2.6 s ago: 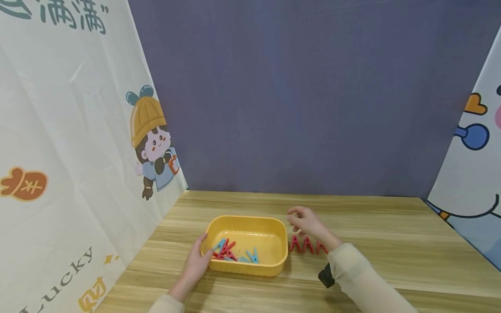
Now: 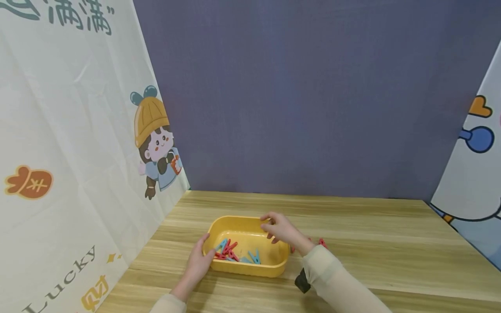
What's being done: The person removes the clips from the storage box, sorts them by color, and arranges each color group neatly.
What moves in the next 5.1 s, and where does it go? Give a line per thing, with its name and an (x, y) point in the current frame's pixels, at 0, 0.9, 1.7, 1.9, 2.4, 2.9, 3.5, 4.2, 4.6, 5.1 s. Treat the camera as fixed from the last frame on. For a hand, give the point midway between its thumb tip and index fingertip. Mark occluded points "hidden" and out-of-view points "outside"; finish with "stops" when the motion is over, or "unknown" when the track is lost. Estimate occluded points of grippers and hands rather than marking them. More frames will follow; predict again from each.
red plastic clothespin: (233, 256) (233, 256) (233, 256) (233, 256) (233, 256) (233, 256) (229, 253) (226, 252) (229, 249) (233, 241)
right hand: (262, 225) (249, 235) (240, 244) (238, 246) (234, 252) (231, 253) (230, 257) (231, 255) (232, 251) (235, 240)

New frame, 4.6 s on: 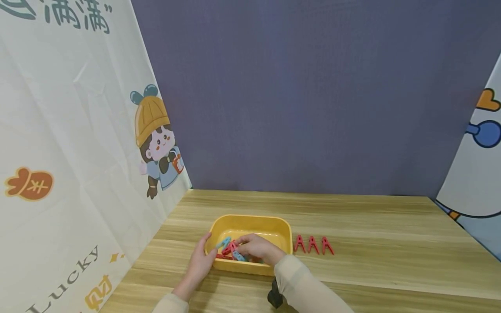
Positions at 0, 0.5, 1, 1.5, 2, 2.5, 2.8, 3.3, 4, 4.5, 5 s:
red plastic clothespin: (231, 249) (235, 240) (241, 237) (247, 236) (255, 231) (261, 228) (266, 225) (273, 222) (282, 219) (290, 217) (298, 216)
right hand: (234, 250) (237, 239) (241, 236) (247, 234) (255, 228) (262, 224) (267, 222) (275, 220) (284, 216) (293, 213) (300, 213)

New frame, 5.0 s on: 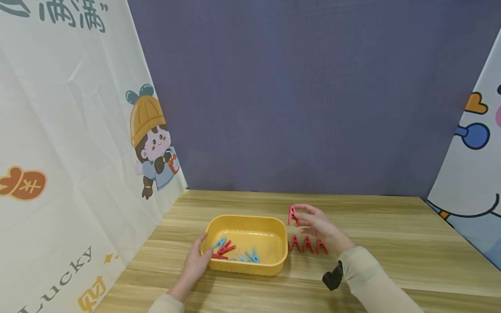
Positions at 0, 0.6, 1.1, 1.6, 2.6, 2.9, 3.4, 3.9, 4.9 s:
red plastic clothespin: (294, 216) (301, 214) (306, 213) (312, 215) (323, 222) (325, 224) (330, 226) (333, 230) (335, 237)
right hand: (295, 213) (303, 211) (310, 211) (315, 212) (327, 219) (330, 221) (334, 224) (337, 230) (339, 237)

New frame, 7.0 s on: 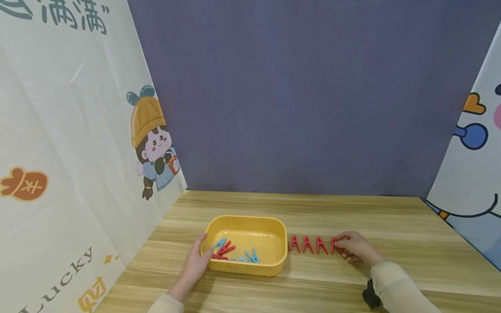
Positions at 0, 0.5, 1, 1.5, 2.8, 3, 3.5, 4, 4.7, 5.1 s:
right hand: (339, 244) (340, 243) (337, 233) (331, 228) (317, 221) (313, 220) (307, 217) (302, 216) (295, 215) (289, 215)

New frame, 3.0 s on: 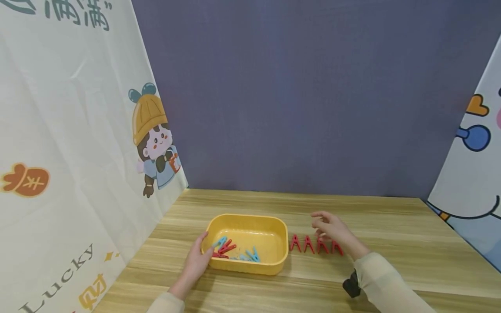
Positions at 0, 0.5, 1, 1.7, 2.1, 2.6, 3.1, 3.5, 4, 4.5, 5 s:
right hand: (315, 219) (308, 217) (303, 215) (297, 214) (290, 214) (284, 214) (276, 215) (271, 215) (265, 216) (257, 219) (249, 223)

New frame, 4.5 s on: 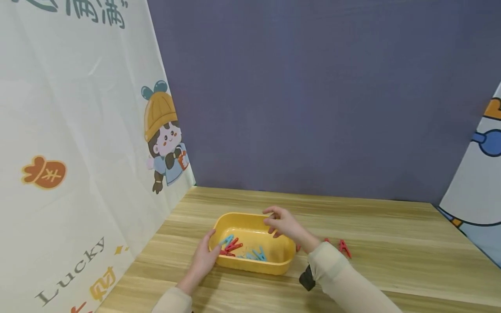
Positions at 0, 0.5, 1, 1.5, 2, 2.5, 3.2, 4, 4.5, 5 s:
red plastic clothespin: (233, 246) (233, 246) (233, 246) (233, 246) (233, 246) (230, 249) (231, 247) (230, 247) (234, 243) (242, 239)
right hand: (265, 218) (257, 222) (247, 228) (238, 234) (232, 241) (228, 249) (226, 255) (230, 246) (235, 236) (244, 230)

